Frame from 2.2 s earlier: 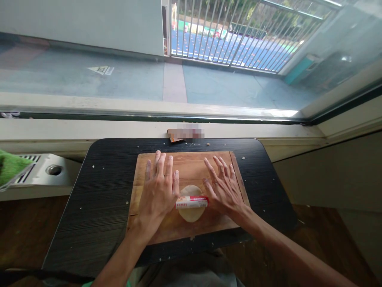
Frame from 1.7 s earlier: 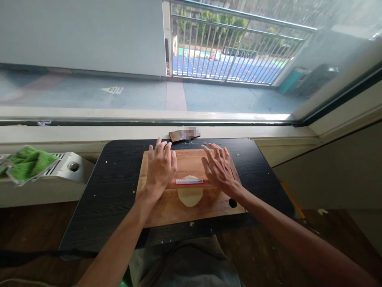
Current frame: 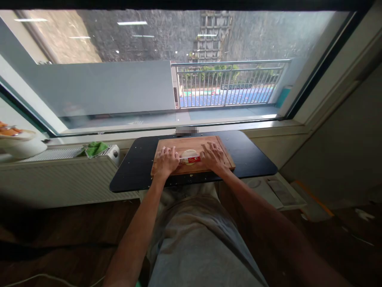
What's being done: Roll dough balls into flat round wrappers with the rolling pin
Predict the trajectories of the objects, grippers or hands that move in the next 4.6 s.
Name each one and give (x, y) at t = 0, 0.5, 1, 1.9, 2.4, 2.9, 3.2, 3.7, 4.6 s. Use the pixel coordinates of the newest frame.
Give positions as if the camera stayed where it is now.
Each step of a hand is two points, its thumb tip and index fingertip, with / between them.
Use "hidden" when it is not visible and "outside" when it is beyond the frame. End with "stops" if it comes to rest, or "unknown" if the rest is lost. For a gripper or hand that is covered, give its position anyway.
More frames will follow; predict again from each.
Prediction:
wooden rolling pin with red and white label: (190, 160) (190, 157) (189, 155) (188, 150) (188, 154) (190, 157) (189, 154) (187, 151) (186, 147)
left hand: (175, 152)/(175, 149) (174, 150)/(174, 149) (174, 143)/(174, 146) (176, 142)/(173, 142) (178, 147)/(176, 149) (177, 150)/(176, 153) (174, 145)/(173, 149) (173, 143)/(171, 146) (172, 138)/(172, 140)
right hand: (202, 152)/(201, 144) (201, 147)/(201, 141) (201, 142)/(202, 139) (200, 139)/(201, 139) (199, 149)/(199, 145) (199, 148)/(199, 146) (198, 143)/(201, 137) (199, 138)/(199, 138) (197, 134)/(197, 136)

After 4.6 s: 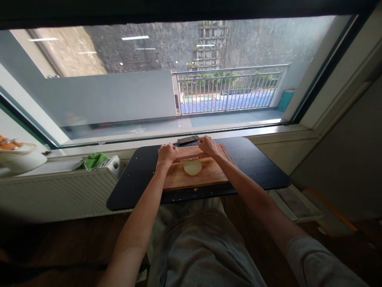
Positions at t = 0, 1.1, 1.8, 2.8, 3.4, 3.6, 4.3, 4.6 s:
left hand: (174, 147)/(173, 148) (175, 151)/(176, 152) (177, 156)/(177, 159) (179, 153)/(177, 156) (179, 154)/(177, 156) (179, 153)/(177, 156) (180, 156)/(179, 160) (181, 156)/(181, 160)
right hand: (200, 142)/(200, 144) (200, 147)/(200, 145) (201, 153)/(202, 153) (202, 154)/(200, 151) (197, 141)/(198, 142) (197, 139)/(198, 142) (201, 158)/(199, 157) (197, 159)/(200, 161)

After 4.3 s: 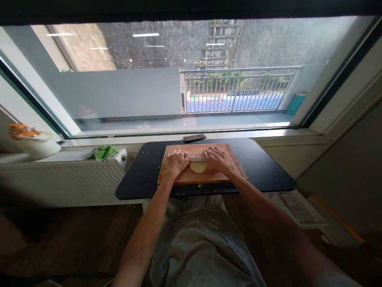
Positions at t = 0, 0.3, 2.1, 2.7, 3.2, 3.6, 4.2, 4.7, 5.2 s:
wooden rolling pin with red and white label: (196, 159) (196, 161) (197, 155) (197, 161) (198, 166) (197, 168) (199, 166) (199, 162) (197, 159)
left hand: (186, 153)/(184, 158) (186, 153)/(186, 157) (186, 152)/(185, 157) (186, 157)/(186, 162) (185, 164)/(185, 162) (185, 167)/(186, 165) (188, 161)/(188, 155) (188, 157)/(187, 153) (187, 153)/(186, 155)

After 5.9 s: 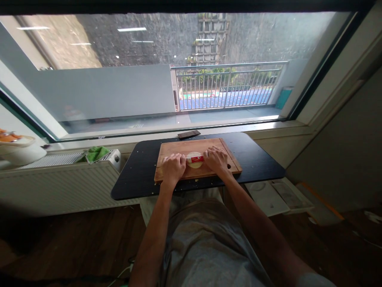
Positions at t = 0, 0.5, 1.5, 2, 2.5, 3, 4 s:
left hand: (183, 155)/(182, 161) (183, 158)/(183, 164) (183, 150)/(181, 152) (186, 151)/(182, 150) (187, 150)/(181, 148) (189, 154)/(182, 150) (187, 158)/(182, 156)
right hand: (206, 150)/(206, 155) (207, 155)/(206, 158) (203, 146)/(204, 150) (198, 151)/(199, 141) (199, 146)/(204, 136) (196, 153)/(202, 146) (197, 160)/(203, 159)

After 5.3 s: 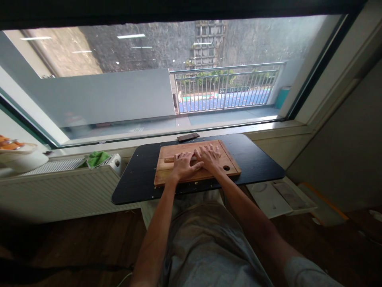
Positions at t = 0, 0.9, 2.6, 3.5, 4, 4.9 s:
left hand: (203, 162)/(196, 156) (200, 163)/(196, 157) (186, 153)/(186, 153) (188, 161)/(184, 159) (189, 164)/(184, 162) (188, 164)/(185, 160)
right hand: (196, 150)/(199, 150) (197, 155)/(202, 150) (199, 145)/(199, 146) (203, 153)/(204, 156) stops

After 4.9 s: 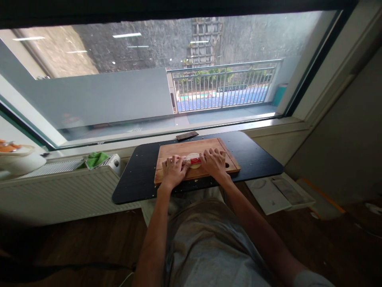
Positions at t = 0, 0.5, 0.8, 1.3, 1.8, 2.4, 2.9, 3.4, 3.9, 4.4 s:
left hand: (188, 162)/(185, 158) (187, 155)/(185, 154) (186, 155)/(184, 155) (186, 163)/(184, 159) (184, 158)/(183, 152) (182, 149)/(182, 146) (182, 155)/(181, 157) (184, 159)/(183, 159) (183, 154)/(184, 147) (182, 150)/(182, 142)
right hand: (201, 153)/(205, 156) (200, 147)/(201, 146) unknown

